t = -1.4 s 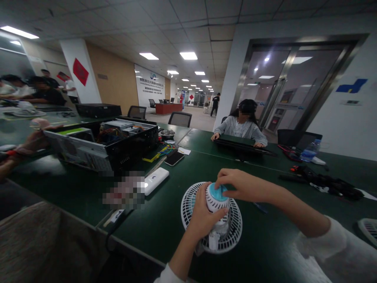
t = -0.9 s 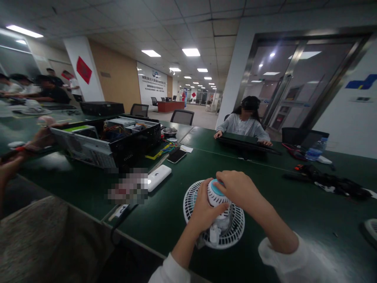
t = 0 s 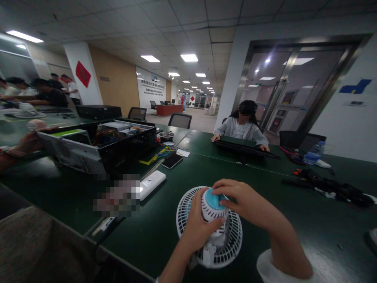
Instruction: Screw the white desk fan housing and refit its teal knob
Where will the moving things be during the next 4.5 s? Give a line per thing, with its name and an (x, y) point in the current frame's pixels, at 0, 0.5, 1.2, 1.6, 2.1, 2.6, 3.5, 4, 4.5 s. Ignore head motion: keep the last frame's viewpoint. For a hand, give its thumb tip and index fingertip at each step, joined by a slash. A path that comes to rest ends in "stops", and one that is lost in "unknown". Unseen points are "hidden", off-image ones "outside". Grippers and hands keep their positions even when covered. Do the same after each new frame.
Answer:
right hand: (221, 201)/(208, 197) (214, 200)/(212, 199) (222, 188)/(212, 187) (221, 200)/(207, 197) (220, 206)/(209, 197) (212, 197)/(214, 198) (221, 200)/(209, 202) (222, 201)/(212, 201) (216, 204)/(213, 201)

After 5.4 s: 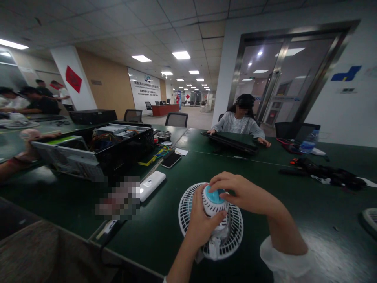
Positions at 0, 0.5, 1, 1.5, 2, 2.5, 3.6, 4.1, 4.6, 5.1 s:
right hand: (221, 193)/(209, 192) (210, 184)/(210, 183) (222, 195)/(210, 194) (215, 194)/(213, 194) (213, 183)/(212, 183) (215, 193)/(213, 194) (216, 193)/(214, 194) (214, 190)/(210, 185) (220, 185)/(214, 186) (213, 188)/(212, 185)

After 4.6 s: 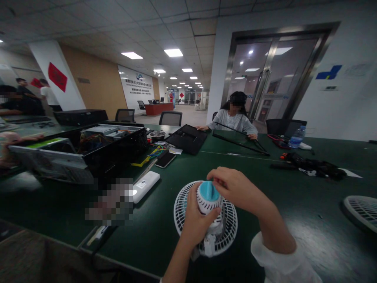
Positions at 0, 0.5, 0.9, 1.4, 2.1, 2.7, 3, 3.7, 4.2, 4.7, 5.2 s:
right hand: (213, 183)/(207, 183) (206, 185)/(205, 183) (215, 187)/(204, 188) (209, 192)/(207, 191) (216, 191)/(205, 192) (206, 184)/(205, 180) (208, 179)/(207, 179) (215, 189)/(207, 191) (208, 183)/(206, 180) (216, 191)/(204, 192) (209, 189)/(207, 190)

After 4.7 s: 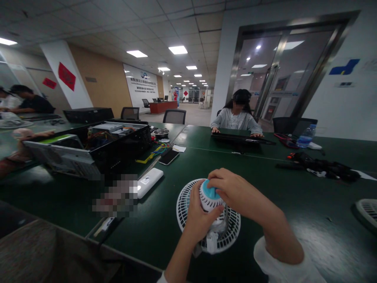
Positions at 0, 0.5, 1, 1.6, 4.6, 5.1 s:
white desk fan: (210, 216) (211, 216) (211, 217) (210, 216) (212, 214) (245, 208)
teal knob: (211, 189) (211, 189) (208, 189) (212, 189) (220, 191) (288, 198)
left hand: (220, 205)/(206, 181) (220, 206)/(205, 181) (220, 206)/(207, 182) (220, 205)/(205, 181) (191, 199)/(186, 198) (230, 198)/(219, 191)
right hand: (219, 189)/(207, 190) (212, 187)/(210, 188) (211, 180)/(209, 180) (219, 190)/(208, 191) (218, 187)/(220, 189) (284, 192)/(285, 193)

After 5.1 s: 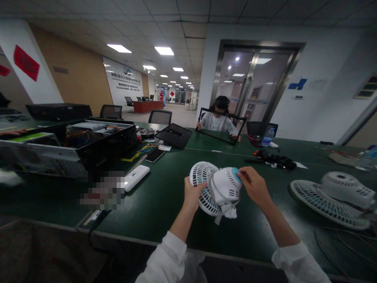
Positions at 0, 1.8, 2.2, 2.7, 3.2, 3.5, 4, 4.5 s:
white desk fan: (214, 189) (246, 165) (244, 162) (189, 194) (182, 201) stops
teal knob: (236, 175) (273, 194) (265, 198) stops
left hand: (204, 183)/(196, 178) (248, 172)/(255, 166) (239, 167)/(239, 159) (174, 190)/(166, 188) (167, 189)/(158, 181) (192, 192)/(181, 170) (190, 195)/(180, 174) (191, 195)/(180, 174)
right hand: (236, 173)/(238, 174) (273, 192)/(272, 190) (263, 197)/(266, 194) (244, 190)/(245, 186) (244, 181)/(243, 181) (209, 167)/(209, 167) (186, 183)/(183, 186) (186, 187)/(183, 193)

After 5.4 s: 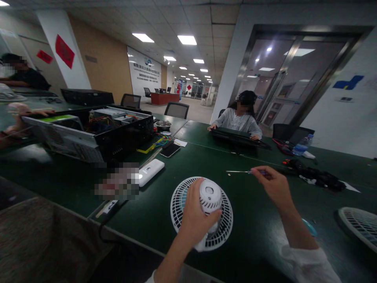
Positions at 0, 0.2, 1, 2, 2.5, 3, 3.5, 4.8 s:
purple-handled screwdriver: (250, 172) (262, 164) (223, 179) (227, 185) (230, 178) (224, 182) (221, 178) (217, 179)
right hand: (250, 171)/(252, 172) (265, 158)/(268, 157) (221, 166)/(224, 173) (227, 177)/(227, 184) (229, 167)/(229, 176) (225, 177)/(221, 173) (220, 172)/(214, 167) (215, 171)/(210, 160)

